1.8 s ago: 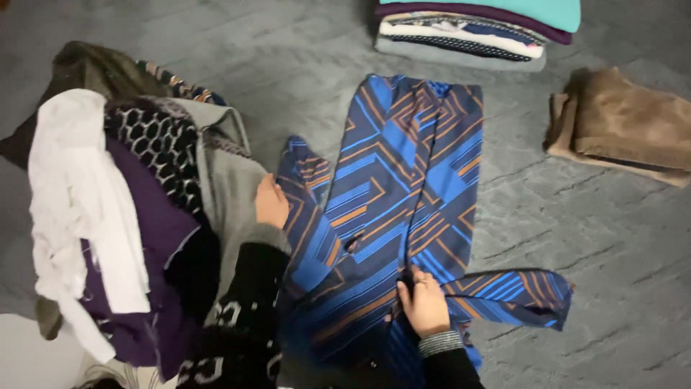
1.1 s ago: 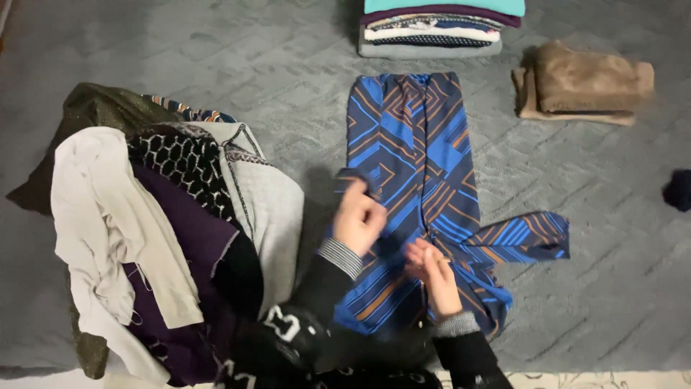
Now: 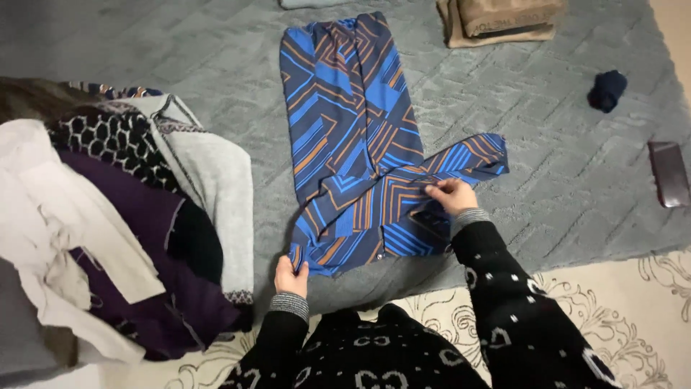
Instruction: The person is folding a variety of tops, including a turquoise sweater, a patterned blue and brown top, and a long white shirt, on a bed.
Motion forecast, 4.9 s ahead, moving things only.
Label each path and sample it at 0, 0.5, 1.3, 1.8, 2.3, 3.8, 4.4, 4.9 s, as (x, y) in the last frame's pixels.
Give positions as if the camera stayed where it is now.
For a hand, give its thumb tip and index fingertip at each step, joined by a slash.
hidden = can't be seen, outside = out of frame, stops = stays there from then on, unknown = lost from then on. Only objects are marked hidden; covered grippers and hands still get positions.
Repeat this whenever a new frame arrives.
left hand: (306, 263)/(292, 266) (298, 267)/(288, 265) (321, 270)/(327, 239) (318, 266)/(326, 249) (313, 222)/(322, 221) (325, 244)/(318, 252) (325, 277)/(314, 272) (320, 283)/(313, 273)
right hand: (426, 189)/(438, 186) (473, 210)/(485, 207) (468, 196)/(471, 190) (474, 210)/(480, 205) (360, 104)/(360, 93) (331, 89)/(336, 76) (358, 177)/(366, 188) (355, 175)/(370, 177)

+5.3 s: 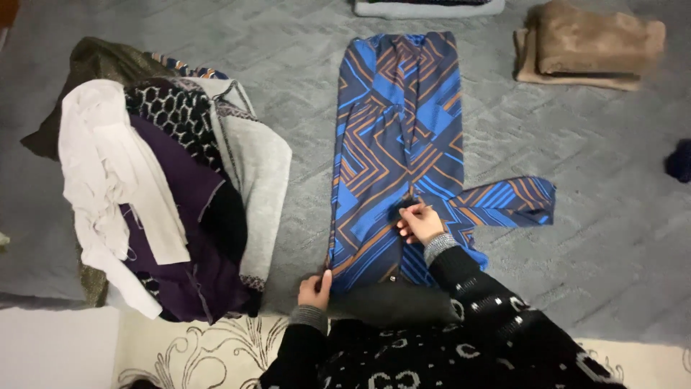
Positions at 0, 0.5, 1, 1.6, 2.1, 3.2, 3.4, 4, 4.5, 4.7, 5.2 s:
blue and brown patterned top: (397, 164) (392, 169) (397, 164) (421, 180) (403, 178) (390, 176) stops
left hand: (330, 275)/(321, 280) (315, 272)/(305, 279) (379, 257)/(371, 253) (418, 227)/(412, 213) (320, 213)/(321, 200) (275, 206)/(282, 205) (274, 227)/(286, 220) (299, 202)/(292, 203) (277, 229)/(278, 213) (286, 255)/(297, 231) (287, 202)/(292, 203)
right hand: (399, 212)/(403, 215) (536, 222)/(543, 229) (533, 204)/(537, 207) (412, 293)/(408, 274) (454, 286)/(485, 271) (468, 295)/(470, 295) (476, 298)/(478, 296) (464, 297)/(468, 286) (472, 298)/(472, 284) (467, 298)/(466, 280) (463, 299)/(462, 287)

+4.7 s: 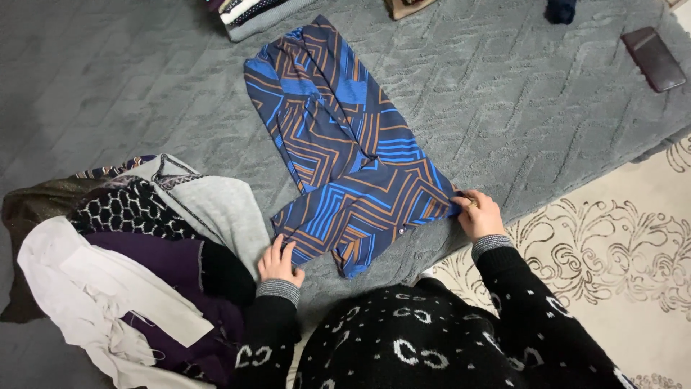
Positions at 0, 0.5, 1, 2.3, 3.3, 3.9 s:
left hand: (295, 271)/(293, 244) (269, 225)/(273, 223) (290, 116)/(287, 114) (338, 79)/(334, 82) (314, 238)/(310, 237) (343, 239)/(338, 248)
right hand: (463, 211)/(453, 197) (462, 215)/(455, 206) (451, 215)/(450, 209) (446, 215)/(445, 210) (449, 196)/(449, 197) (439, 191)/(448, 190)

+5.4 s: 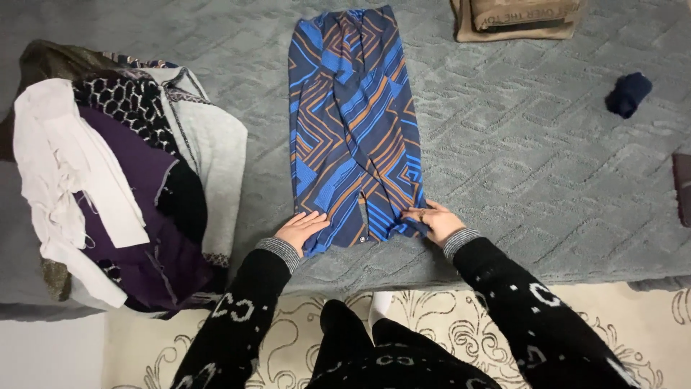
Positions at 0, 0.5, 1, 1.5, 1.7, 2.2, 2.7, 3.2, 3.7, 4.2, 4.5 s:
blue and brown patterned top: (354, 132) (355, 150) (349, 119) (350, 100) (352, 94) (353, 105) (350, 101) stops
left hand: (303, 261)/(329, 221) (307, 258)/(325, 235) (312, 169)/(313, 161) (295, 70)/(290, 81) (299, 41)/(293, 55) (299, 40)/(290, 49) (286, 120)/(280, 126) (296, 147)/(286, 147) (302, 127)/(296, 143) (314, 136)/(304, 145) (319, 128)/(305, 144)
right hand: (416, 229)/(414, 224) (428, 234)/(424, 231) (412, 152)/(411, 155) (393, 57)/(396, 69) (389, 38)/(391, 47) (399, 30)/(405, 42) (415, 111)/(418, 118) (411, 123)/(419, 124) (401, 94)/(411, 113) (388, 121)/(401, 125) (391, 125)/(402, 127)

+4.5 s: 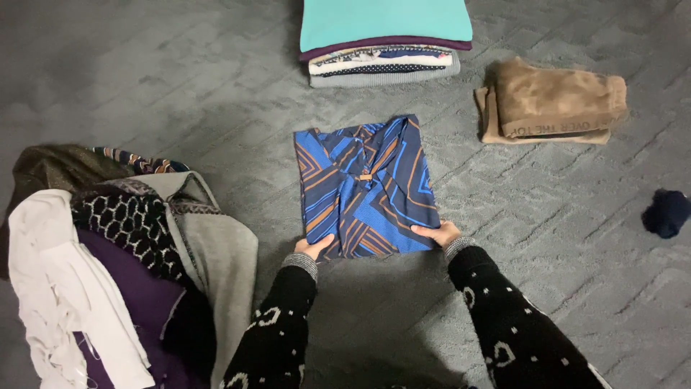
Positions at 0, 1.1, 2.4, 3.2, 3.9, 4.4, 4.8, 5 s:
blue and brown patterned top: (367, 191) (394, 222) outside outside outside outside stops
left hand: (337, 239)/(320, 245) (323, 244)/(308, 235) outside (316, 13)/(303, 26) (320, 28)/(310, 38) (302, 51)/(298, 57) (312, 117)/(310, 121) (304, 138)/(303, 139)
right hand: (413, 231)/(425, 226) (472, 231)/(483, 222) outside outside/(457, 7) (453, 24)/(460, 30) (471, 49)/(474, 52) (461, 103)/(461, 105) (456, 120)/(457, 121)

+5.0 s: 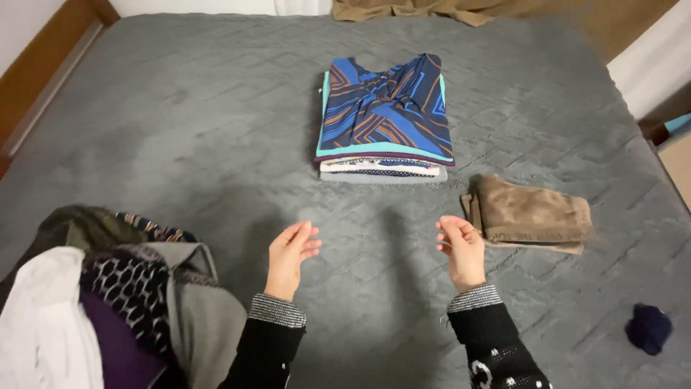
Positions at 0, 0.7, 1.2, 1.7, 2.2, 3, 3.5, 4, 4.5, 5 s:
long white shirt: (49, 322) (49, 322) (49, 322) (49, 322) (49, 322) (76, 341) outside outside outside outside
left hand: (309, 223)/(308, 223) outside/(185, 387) outside outside outside outside outside outside outside outside
right hand: (442, 220)/(444, 220) (392, 322)/(397, 318) outside outside outside outside outside outside outside outside

